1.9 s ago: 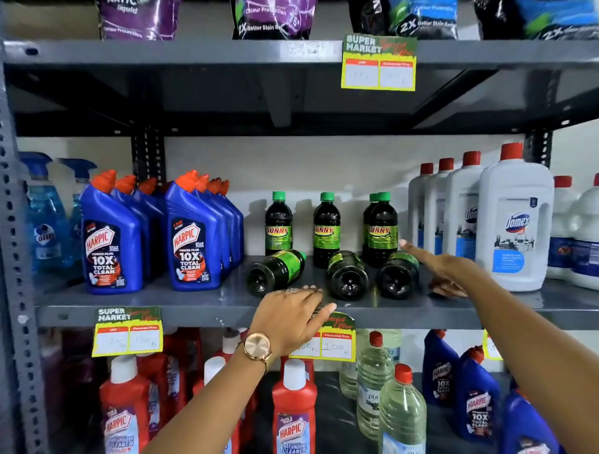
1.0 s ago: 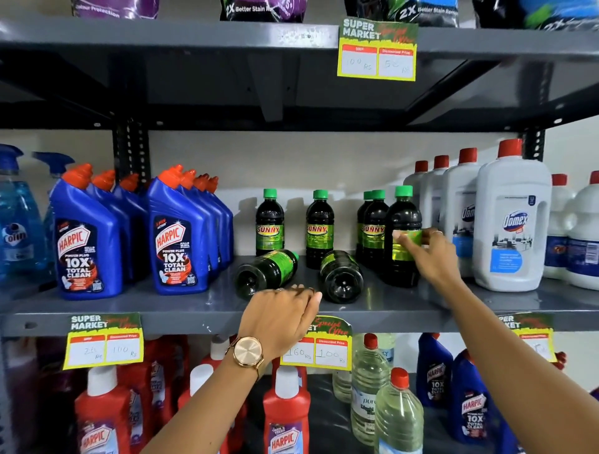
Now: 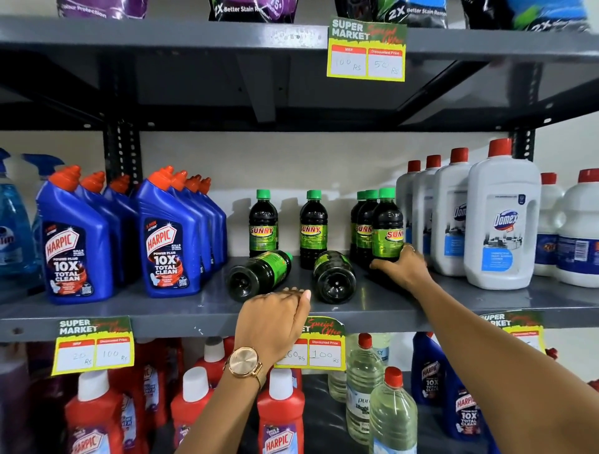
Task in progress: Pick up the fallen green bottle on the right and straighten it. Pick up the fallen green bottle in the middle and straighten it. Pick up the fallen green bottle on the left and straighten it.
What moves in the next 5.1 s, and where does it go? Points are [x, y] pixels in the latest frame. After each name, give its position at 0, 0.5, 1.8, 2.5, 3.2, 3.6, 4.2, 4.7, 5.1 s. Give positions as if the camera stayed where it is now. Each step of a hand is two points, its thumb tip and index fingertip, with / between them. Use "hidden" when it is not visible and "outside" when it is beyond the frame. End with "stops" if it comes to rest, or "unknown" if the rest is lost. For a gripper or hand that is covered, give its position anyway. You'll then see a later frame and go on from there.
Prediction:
dark Sunny bottle with green cap and label: [334, 275] [334, 275] [338, 239] [321, 237] [317, 237] stops
dark Sunny bottle with green cap and label: [259, 273] [259, 273] [259, 273] [259, 273] [259, 273] [259, 273] [259, 273] [261, 270] [250, 241]
left hand: [306, 292]/[294, 317] [305, 291]/[293, 317] [304, 287]/[291, 317] [303, 290]/[291, 319] [303, 291]/[292, 316] [304, 290]/[294, 315] [221, 299]/[211, 300] [217, 301]/[215, 308] [215, 299]/[212, 311]
right hand: [370, 263]/[390, 255] [366, 270]/[400, 252] [321, 243]/[363, 228] [302, 266]/[332, 248] [305, 272]/[323, 256] [300, 268]/[338, 251] [252, 235]/[287, 264] [260, 240]/[286, 262] [234, 245]/[273, 240]

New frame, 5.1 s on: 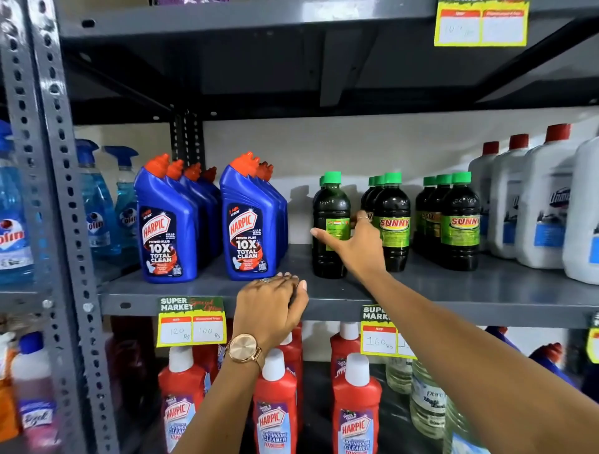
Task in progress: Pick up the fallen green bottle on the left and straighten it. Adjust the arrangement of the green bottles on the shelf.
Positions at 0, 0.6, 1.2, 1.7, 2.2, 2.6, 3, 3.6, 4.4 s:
left hand: [301, 284]/[294, 295] [300, 281]/[292, 297] [299, 280]/[293, 297] [301, 282]/[289, 304] [357, 272]/[314, 234] [346, 267]/[316, 243] [345, 264]/[310, 242] [343, 265]/[314, 244] [344, 268]/[294, 230]
right hand: [312, 231]/[347, 227] [328, 251]/[342, 236] [311, 259]/[339, 235] [313, 258]/[341, 235] [386, 261]/[429, 237] [374, 258]/[393, 251] [375, 267]/[393, 250] stops

